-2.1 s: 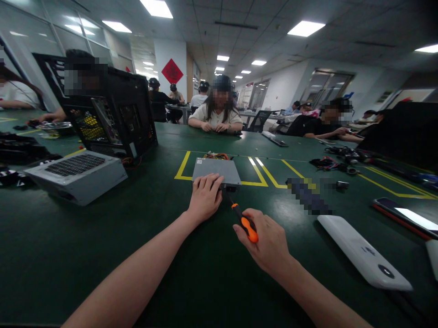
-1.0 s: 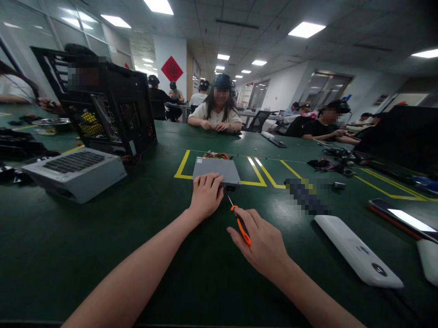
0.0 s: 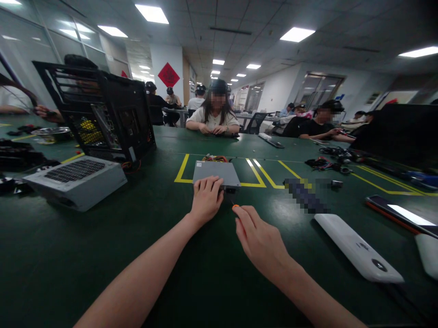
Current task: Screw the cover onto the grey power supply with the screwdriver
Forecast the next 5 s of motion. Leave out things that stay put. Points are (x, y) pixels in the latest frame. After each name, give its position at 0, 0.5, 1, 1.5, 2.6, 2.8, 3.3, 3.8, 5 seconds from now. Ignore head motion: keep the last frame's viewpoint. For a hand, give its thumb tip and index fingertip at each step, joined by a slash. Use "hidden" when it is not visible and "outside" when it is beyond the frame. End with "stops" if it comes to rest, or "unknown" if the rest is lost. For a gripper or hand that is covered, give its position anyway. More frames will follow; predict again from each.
orange and black screwdriver: (238, 213) (235, 214) (236, 222) (241, 219) (240, 219) (241, 220) (240, 219) (243, 218) (243, 222)
right hand: (239, 223)/(232, 211) (237, 228)/(229, 217) (236, 228)/(230, 216) (239, 226)/(237, 212) (239, 226)/(234, 215) (236, 225)/(234, 214) (235, 228)/(237, 215) stops

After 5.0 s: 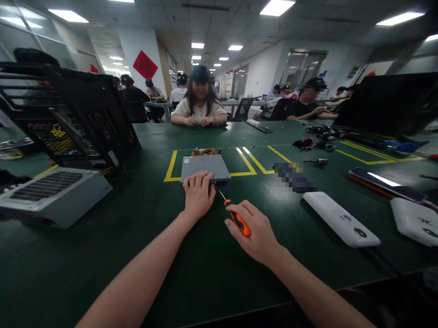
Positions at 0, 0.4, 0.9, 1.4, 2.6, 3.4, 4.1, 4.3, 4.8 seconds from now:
right hand: (231, 220)/(229, 211) (229, 221)/(228, 211) (230, 220)/(229, 211) (229, 224)/(225, 218) (230, 224)/(226, 220) (227, 226)/(223, 220) (229, 222)/(226, 214) (225, 225)/(224, 217) (228, 221)/(227, 214)

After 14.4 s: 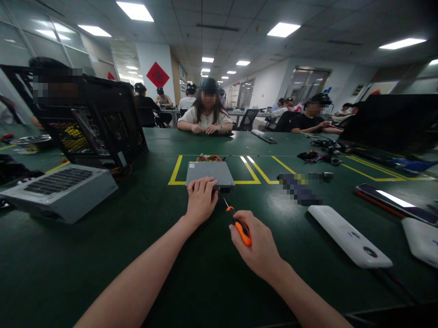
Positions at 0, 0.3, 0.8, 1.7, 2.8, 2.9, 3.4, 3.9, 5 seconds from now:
right hand: (233, 227)/(231, 219) (231, 228)/(229, 219) (232, 227)/(231, 218) (234, 227)/(233, 219) (232, 227)/(231, 219) (232, 227)/(233, 218) (229, 228)/(230, 217) (223, 231)/(227, 220) (223, 231)/(225, 220)

